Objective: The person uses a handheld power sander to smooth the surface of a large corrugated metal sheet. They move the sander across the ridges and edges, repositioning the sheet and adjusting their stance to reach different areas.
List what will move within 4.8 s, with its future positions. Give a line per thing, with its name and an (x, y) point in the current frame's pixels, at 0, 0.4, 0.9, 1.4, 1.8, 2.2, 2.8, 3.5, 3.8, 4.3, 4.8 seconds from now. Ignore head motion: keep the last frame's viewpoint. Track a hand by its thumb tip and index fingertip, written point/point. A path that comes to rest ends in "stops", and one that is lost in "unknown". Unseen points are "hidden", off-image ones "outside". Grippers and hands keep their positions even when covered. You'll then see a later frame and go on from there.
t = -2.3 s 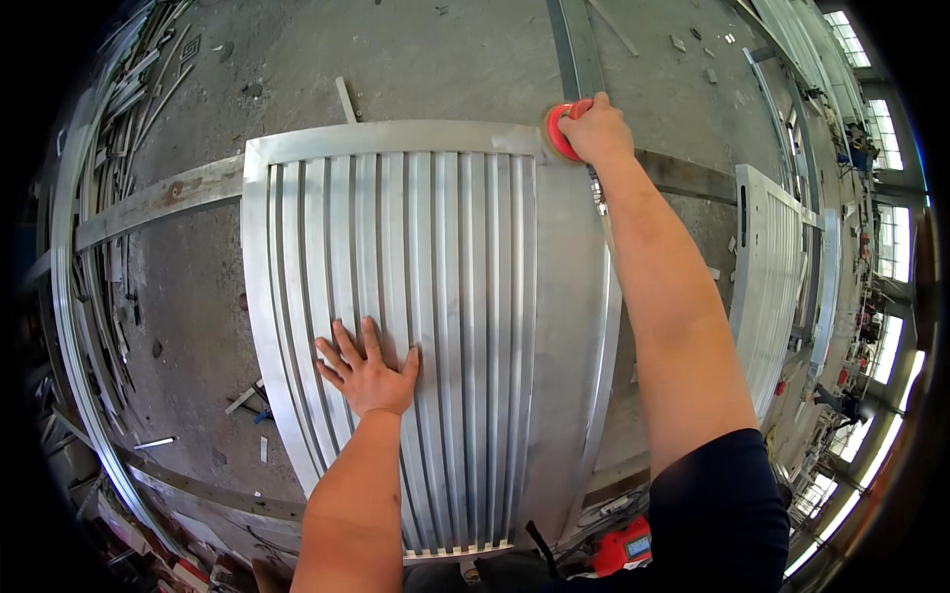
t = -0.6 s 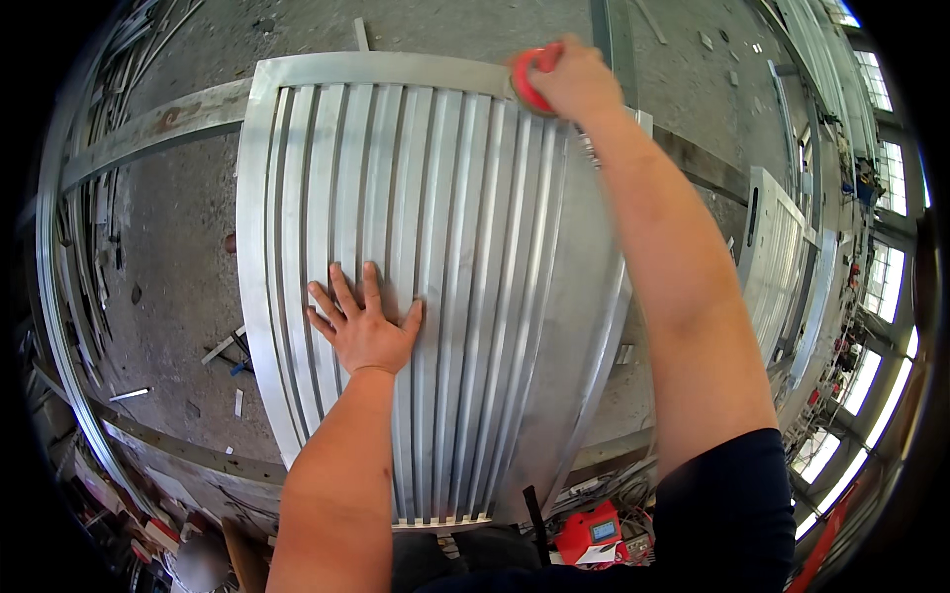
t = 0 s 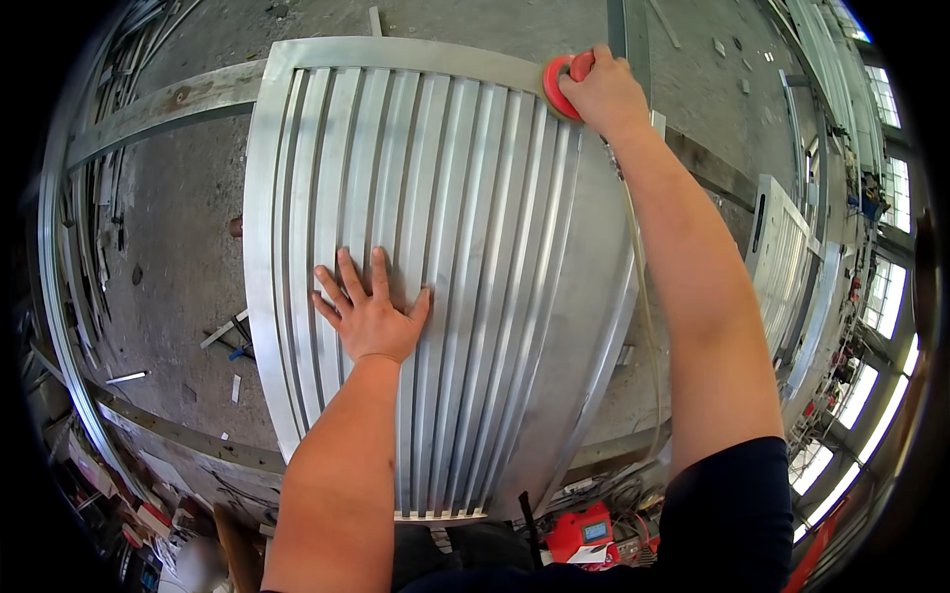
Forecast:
red pneumatic orbital sander: (568, 85) (594, 76) (614, 100) (611, 108) (592, 101) (617, 96) (619, 98) (594, 100) (586, 116) (613, 99) (359, 46)
right hand: (572, 75)/(603, 60) (585, 69)/(616, 57) (617, 98)/(642, 88) (614, 104)/(642, 93) (604, 101)/(631, 85) (611, 93)/(639, 77) (614, 98)/(641, 84) (598, 97)/(627, 79) (594, 118)/(621, 98) (608, 88)/(636, 76) (350, 39)/(368, 10)

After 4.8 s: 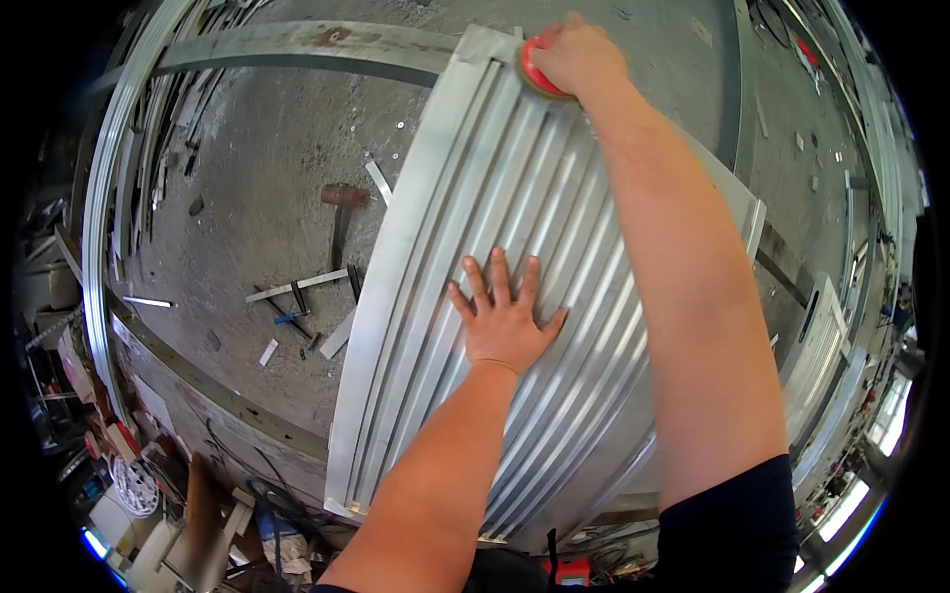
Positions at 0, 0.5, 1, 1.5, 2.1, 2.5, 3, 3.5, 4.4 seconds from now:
red pneumatic orbital sander: (543, 64) (474, 39) (460, 53) (487, 33) (499, 33) (478, 59) (519, 65) (506, 57) (472, 43)
right hand: (540, 54)/(557, 33) (462, 35)/(489, 5) (462, 39)/(483, 7) (472, 33)/(496, 5) (487, 27)/(515, 1) (477, 42)/(502, 12) (513, 56)/(529, 31) (502, 45)/(518, 20) (470, 41)/(490, 24)

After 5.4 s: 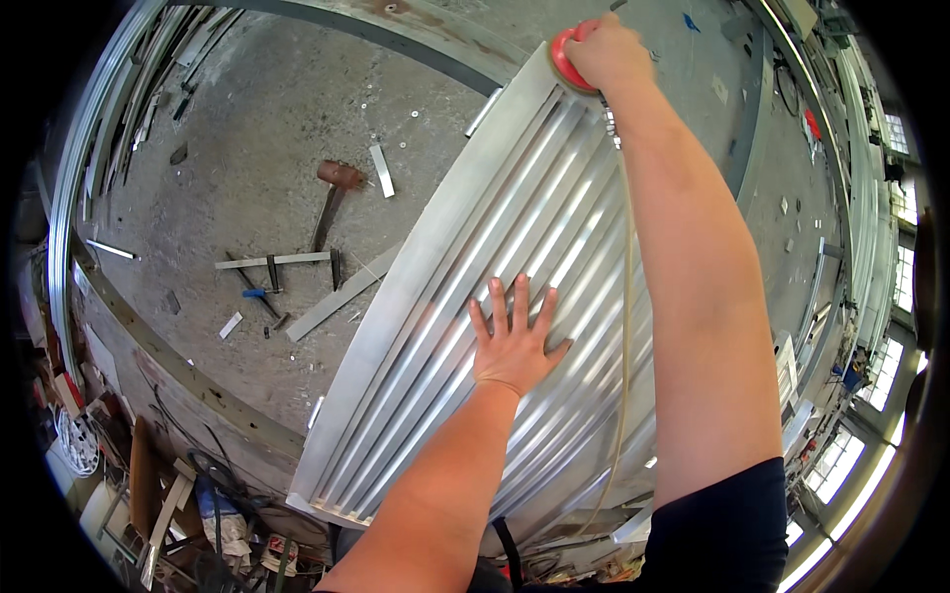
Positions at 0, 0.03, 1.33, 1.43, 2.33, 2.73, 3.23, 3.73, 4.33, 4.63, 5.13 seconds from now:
red pneumatic orbital sander: (576, 56) (569, 56) (591, 96) (654, 144) (552, 531) (478, 539) (433, 538) (334, 517) (356, 519) (334, 504) (318, 496)
right hand: (572, 43)/(603, 29) (570, 43)/(602, 29) (600, 91)/(622, 75) (656, 136)/(676, 124) (543, 539)/(576, 525) (471, 548)/(493, 538) (424, 541)/(449, 539) (330, 526)/(339, 517) (346, 516)/(370, 520) (326, 504)/(353, 512) (319, 499)/(340, 503)

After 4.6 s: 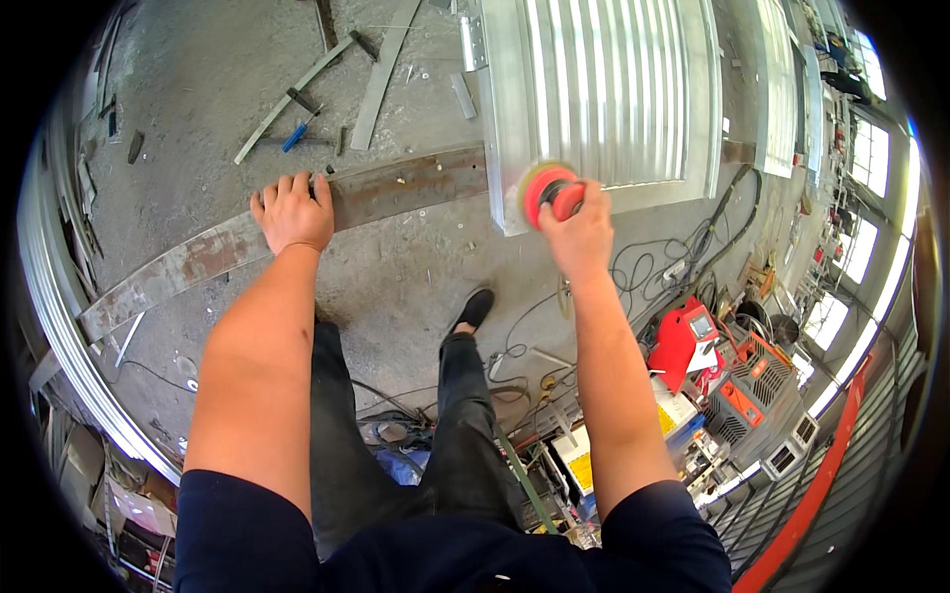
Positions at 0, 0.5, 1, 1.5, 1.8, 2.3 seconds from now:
red pneumatic orbital sander: (552, 197) (529, 198) (550, 185) (532, 219) (525, 228) (539, 230)
right hand: (543, 207)/(579, 183) (533, 201)/(561, 168) (542, 201)/(569, 168) (531, 237)/(554, 199) (530, 247)/(551, 209) (535, 248)/(551, 211)

